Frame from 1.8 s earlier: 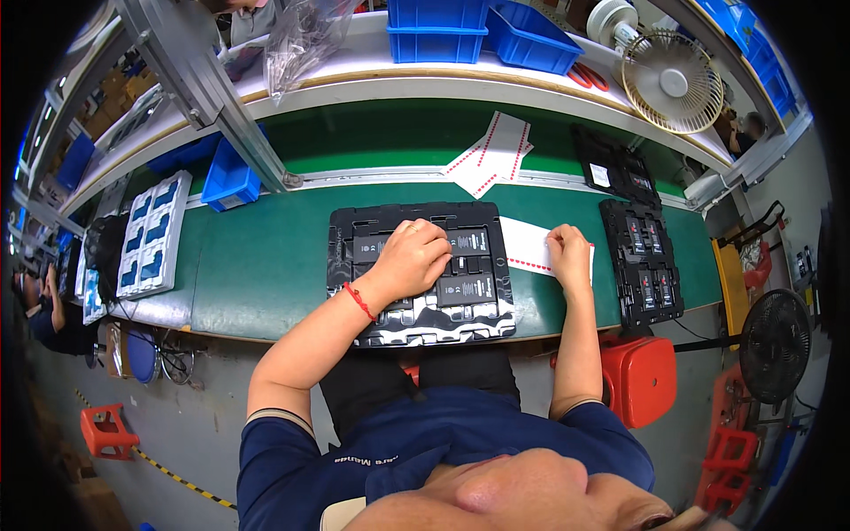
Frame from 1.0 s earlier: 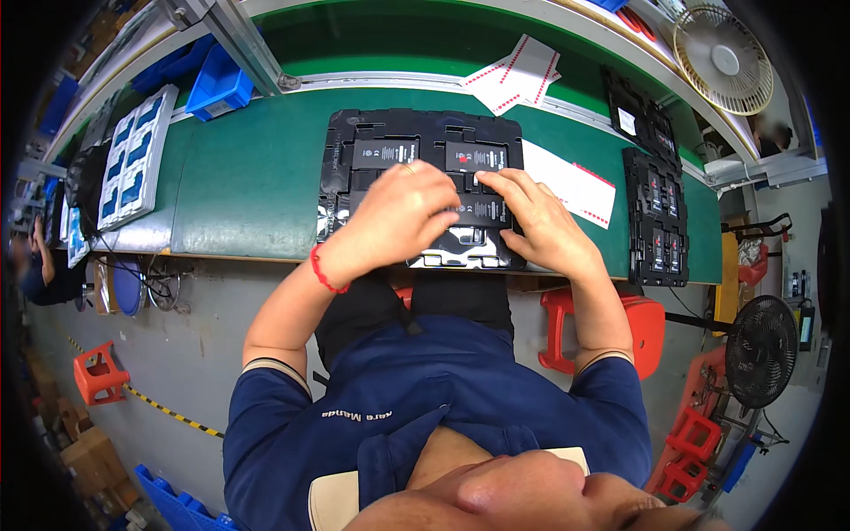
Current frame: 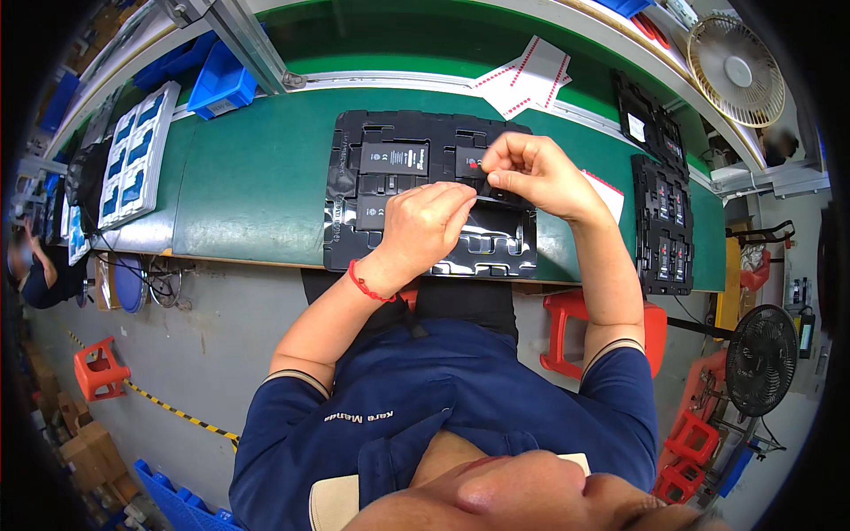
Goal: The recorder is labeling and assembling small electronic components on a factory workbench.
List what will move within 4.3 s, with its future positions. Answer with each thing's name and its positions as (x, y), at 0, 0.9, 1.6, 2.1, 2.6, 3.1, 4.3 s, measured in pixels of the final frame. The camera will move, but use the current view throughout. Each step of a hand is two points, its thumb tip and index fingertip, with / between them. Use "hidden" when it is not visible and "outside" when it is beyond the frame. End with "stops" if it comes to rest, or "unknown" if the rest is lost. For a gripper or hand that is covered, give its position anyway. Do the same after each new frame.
black phone battery: (494, 203) (491, 204) (492, 206) (491, 204) (490, 201) hidden (491, 221)
right hand: (487, 178)/(485, 166) (485, 189)/(474, 158) (481, 194)/(473, 164) (484, 198)/(474, 165) (492, 188)/(494, 160) (485, 202)/(489, 197) (583, 177)/(579, 174)

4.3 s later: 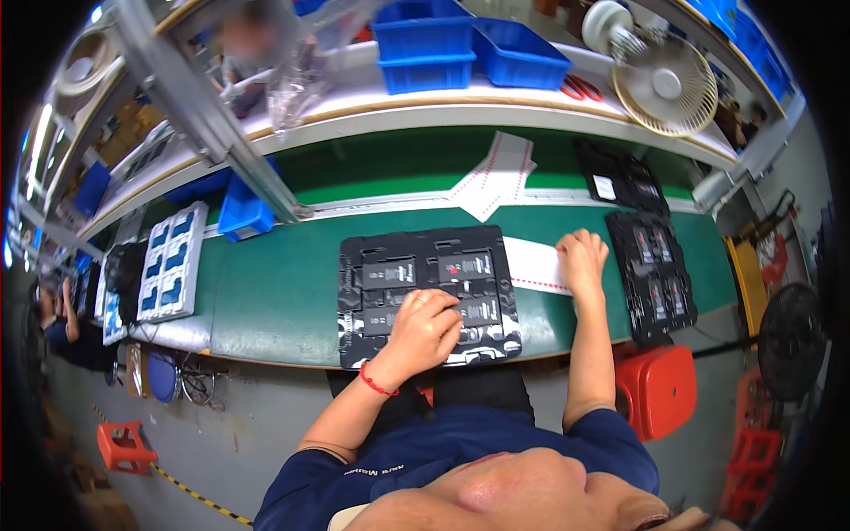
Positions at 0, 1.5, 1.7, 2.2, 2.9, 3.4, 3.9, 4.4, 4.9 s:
black phone battery: (389, 275) (402, 266) (395, 256) stops
small red sticker: hidden (405, 215) (392, 212) (387, 243) stops
left hand: (456, 323)/(457, 320) (388, 276)/(385, 268) (382, 259)/(380, 255) stops
right hand: (564, 250)/(560, 249) (406, 222)/(411, 218) (389, 219)/(394, 216) (387, 247)/(379, 225) (389, 251)/(380, 222) (388, 244)/(385, 228) (389, 247)/(384, 223) stops

